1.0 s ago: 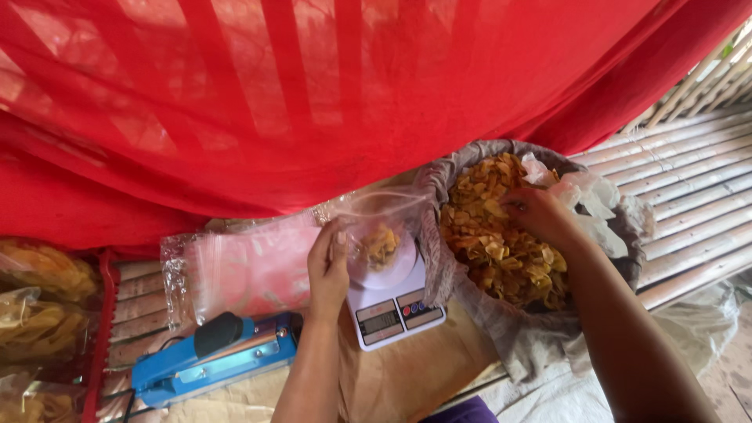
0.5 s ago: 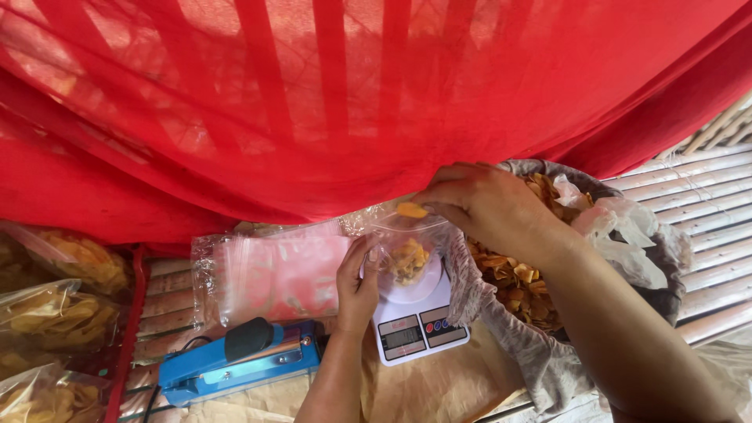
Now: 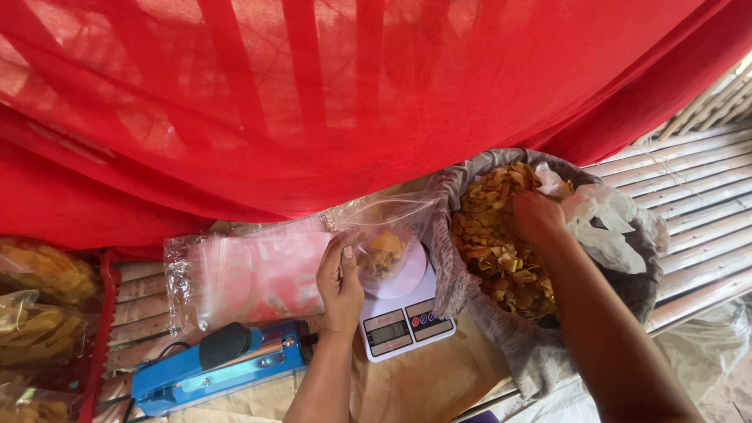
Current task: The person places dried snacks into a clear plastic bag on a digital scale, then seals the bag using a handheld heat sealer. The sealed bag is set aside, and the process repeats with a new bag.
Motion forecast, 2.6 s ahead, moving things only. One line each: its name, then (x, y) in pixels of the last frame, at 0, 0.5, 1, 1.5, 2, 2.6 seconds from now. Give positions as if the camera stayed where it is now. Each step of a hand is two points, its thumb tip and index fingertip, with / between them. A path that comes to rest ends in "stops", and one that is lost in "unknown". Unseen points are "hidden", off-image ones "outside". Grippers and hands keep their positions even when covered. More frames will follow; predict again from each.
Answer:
yellow dried chip: hidden (469, 177) (380, 240) stops
right hand: (500, 217)/(514, 207) (485, 176)/(484, 170) (443, 159)/(436, 151) (472, 223)/(464, 201) (470, 213)/(470, 197) (471, 211)/(469, 205)

